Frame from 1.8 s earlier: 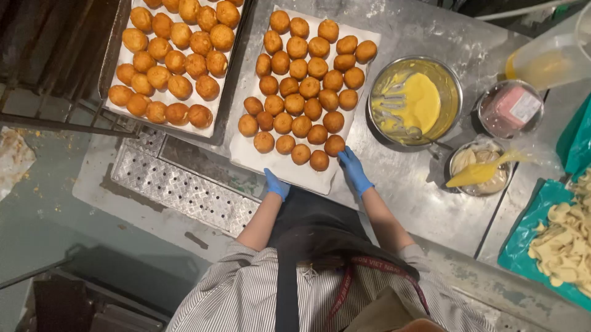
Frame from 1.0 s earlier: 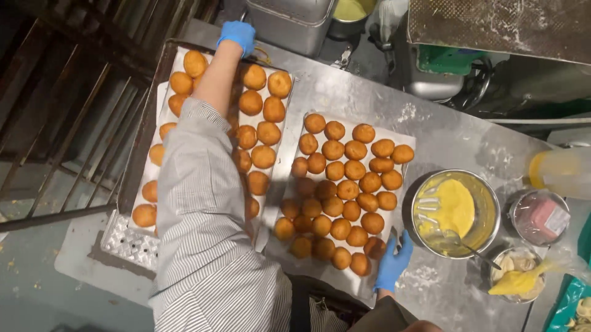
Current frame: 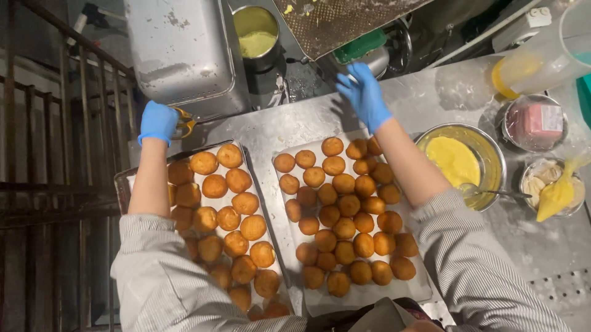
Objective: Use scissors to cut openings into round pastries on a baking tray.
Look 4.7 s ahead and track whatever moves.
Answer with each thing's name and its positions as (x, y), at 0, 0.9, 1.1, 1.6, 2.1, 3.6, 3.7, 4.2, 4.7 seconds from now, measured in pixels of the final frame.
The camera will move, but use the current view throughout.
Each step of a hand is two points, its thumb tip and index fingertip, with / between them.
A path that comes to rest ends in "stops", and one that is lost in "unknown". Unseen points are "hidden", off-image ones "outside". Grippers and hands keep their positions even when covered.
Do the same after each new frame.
yellow-handled scissors: (189, 122) (326, 224) (385, 232) (471, 251) (436, 253) (445, 269) (440, 264) (429, 259) (467, 291)
round golden pastry: (284, 162) (284, 162) (284, 162) (284, 162) (284, 162) (288, 163) (285, 156) (297, 157) (364, 231)
left hand: (165, 110)/(168, 114) (337, 244)/(332, 249) (400, 271)/(395, 265) (405, 301)/(402, 294) (385, 298)/(380, 290) (299, 181)/(291, 175) (296, 169)/(284, 160) (307, 164)/(294, 153) (393, 254)/(364, 234)
right hand: (357, 64)/(357, 60) (354, 195)/(342, 184) (375, 243)/(379, 241) (473, 265)/(469, 267) (446, 273)/(441, 254) (461, 295)/(441, 272) (451, 282)/(438, 265) (426, 282)/(419, 266) (469, 318)/(465, 293)

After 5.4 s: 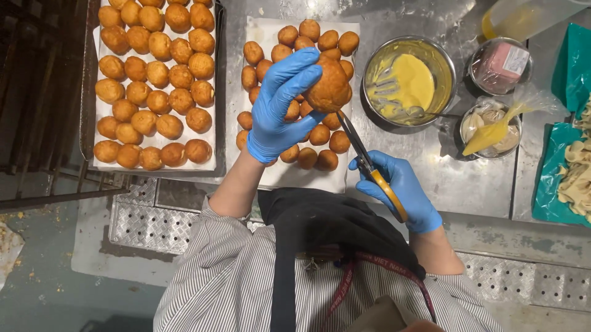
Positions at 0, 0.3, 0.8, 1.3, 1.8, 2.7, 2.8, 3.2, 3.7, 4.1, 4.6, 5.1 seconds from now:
yellow-handled scissors: (371, 171) (375, 169) (371, 144) (373, 113) (374, 109) (375, 136) (376, 146) (378, 154) (379, 146) (378, 113) (379, 107) (383, 113)
round golden pastry: (326, 85) (347, 100) (348, 80) (318, 28) (262, 27) (262, 34) stops
round golden pastry: (288, 36) (288, 36) (288, 36) (288, 36) (288, 36) (337, 55) (337, 65) (354, 99) (354, 104) (316, 19) (283, 31) (284, 32)
round golden pastry: (309, 30) (309, 30) (309, 30) (309, 30) (309, 30) (309, 30) (309, 30) (309, 30) (309, 30) (309, 30) (309, 30) (317, 8)
left hand: (330, 107)/(320, 72) (337, 118)/(347, 101) (341, 93)/(351, 79) (325, 35)/(333, 22) (283, 31)/(287, 15) (341, 63)/(335, 38) (339, 71)/(337, 54) (356, 105)/(363, 101) (353, 117)/(358, 110) (315, 30)/(319, 6) (313, 25)/(303, 17) (324, 22)/outside
right hand: (354, 190)/(353, 170) (354, 177)/(356, 170) (351, 154)/(359, 146) (360, 118)/(371, 125) (363, 111)/(365, 120) (365, 146)/(362, 146) (364, 153)/(363, 154) (362, 156)/(363, 157) (364, 149)/(372, 156) (365, 119)/(373, 127) (367, 109)/(371, 117) (373, 116)/(369, 120)

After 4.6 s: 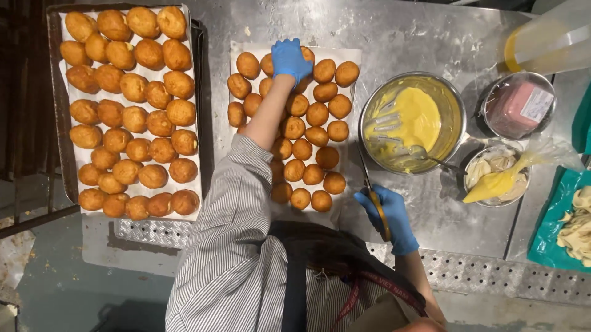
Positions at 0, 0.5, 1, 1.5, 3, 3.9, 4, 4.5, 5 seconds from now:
yellow-handled scissors: (372, 194) (375, 214) (357, 277) (360, 295) (379, 202) (371, 285) (371, 292) (370, 295) (372, 262)
round golden pastry: (306, 56) (305, 76) (308, 224) (327, 261) (303, 59) stops
round golden pastry: (324, 71) (324, 71) (324, 71) (324, 71) (326, 69) (334, 229) (332, 236) (346, 257) (349, 227)
left hand: (306, 57)/(295, 47) (313, 91)/(297, 61) (302, 227)/(303, 224) (325, 256)/(333, 263) (315, 74)/(333, 56) (341, 229)/(332, 212) (339, 235)/(330, 220) (345, 261)/(349, 254) (343, 237)/(356, 234)
right hand: (359, 196)/(363, 203) (363, 220)/(359, 217) (346, 288)/(340, 279) (342, 297)/(351, 297) (366, 206)/(371, 208) (354, 288)/(353, 283) (353, 295)/(353, 287) (353, 297)/(362, 301) (357, 261)/(371, 271)

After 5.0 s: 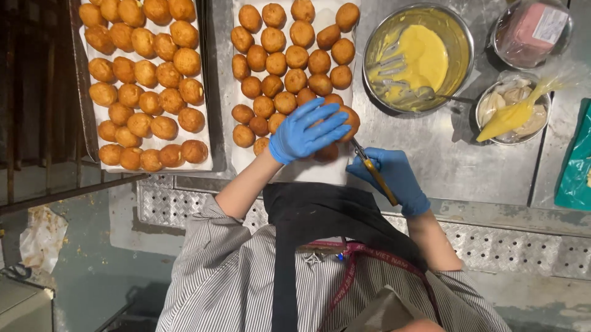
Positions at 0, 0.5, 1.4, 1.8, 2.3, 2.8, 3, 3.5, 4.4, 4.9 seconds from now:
yellow-handled scissors: (367, 162) (394, 125) (384, 131) (376, 161) (367, 167) (406, 217) (403, 214) (410, 201) (420, 229) (410, 238)
round golden pastry: (341, 124) outside (318, 17) stops
round golden pastry: (347, 17) (347, 17) (357, 43) (357, 101) (354, 117) (345, 18) (341, 25) stops
left hand: (335, 133)/(347, 127) outside (365, 59)/(360, 12) (358, 103)/(367, 91) (349, 115)/(363, 114) (349, 15)/(346, 3) (360, 33)/outside (323, 117)/(321, 107) (270, 62)/(261, 46) (274, 57)/(263, 40)
right hand: (351, 162)/(366, 172) (380, 130)/(385, 133) (372, 139)/(369, 133) (352, 161)/(361, 171) (349, 170)/(364, 183) (415, 208)/(409, 205) (411, 209)/(408, 210) (420, 195)/(415, 190) (435, 221)/(424, 222) (421, 233)/(410, 233)

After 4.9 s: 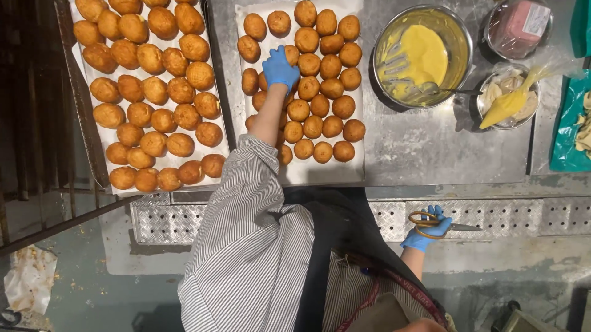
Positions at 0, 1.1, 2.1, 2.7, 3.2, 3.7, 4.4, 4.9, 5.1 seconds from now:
yellow-handled scissors: (441, 225) (373, 182) (337, 203) (339, 192) (362, 174) (365, 177) (341, 198) (345, 191) (342, 184)
round golden pastry: (248, 49) (296, 81) (305, 146) (314, 149) (256, 55) stops
round golden pastry: (289, 55) (289, 55) (289, 55) (289, 55) (289, 55) (288, 59) (315, 138) stops
left hand: (294, 65)/(282, 49) (307, 97)/(284, 67) (297, 161)/(301, 155) (311, 168)/(322, 167) (260, 59)/(251, 44) (282, 69)/(292, 46) (318, 151)/(313, 133) (313, 149)/(321, 148) (309, 152)/(319, 147)
right hand: (451, 219)/(441, 220) (353, 188)/(360, 173) (322, 208)/(328, 208) (326, 201)/(324, 194) (350, 183)/(356, 180) (352, 183)/(352, 179) (325, 201)/(331, 205) (332, 198)/(341, 200) (329, 190)/(338, 192)

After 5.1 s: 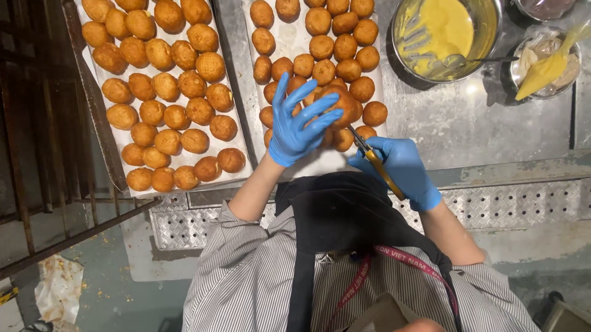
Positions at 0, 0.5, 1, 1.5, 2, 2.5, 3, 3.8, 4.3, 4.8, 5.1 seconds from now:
yellow-handled scissors: (368, 153) (385, 137) (398, 142) (385, 155) (397, 175) (393, 166) (411, 146) (420, 146) (417, 160) (409, 169) (400, 162)
round golden pastry: (336, 106) (308, 29) (286, 34) stops
round golden pastry: (318, 20) (318, 20) (319, 12) (343, 61) (366, 111) (365, 113) (377, 63) (311, 24) stops
round golden pastry: (344, 22) (344, 22) (344, 22) (344, 22) (344, 22) (344, 22) (344, 22) (345, 27) (376, 61) (378, 96) (370, 103)
left hand: (330, 118)/(341, 110) (299, 43)/(312, 13) (318, 17)/(312, 7) (341, 90)/(330, 41) (361, 122)/(362, 98) (356, 114)/(366, 102) (372, 68)/(385, 52) (349, 24)/(336, 20) (386, 82)/(374, 36) (380, 108)/(379, 86) (373, 114)/(371, 97)
right hand: (355, 161)/(364, 162) (371, 145)/(383, 148) (384, 150)/(385, 150) (377, 171)/(367, 158) (380, 179)/(381, 179) (374, 175)/(385, 178) (394, 145)/(412, 159) (404, 155)/(408, 157) (398, 165)/(401, 163) (390, 176)/(396, 181) (380, 171)/(395, 174)

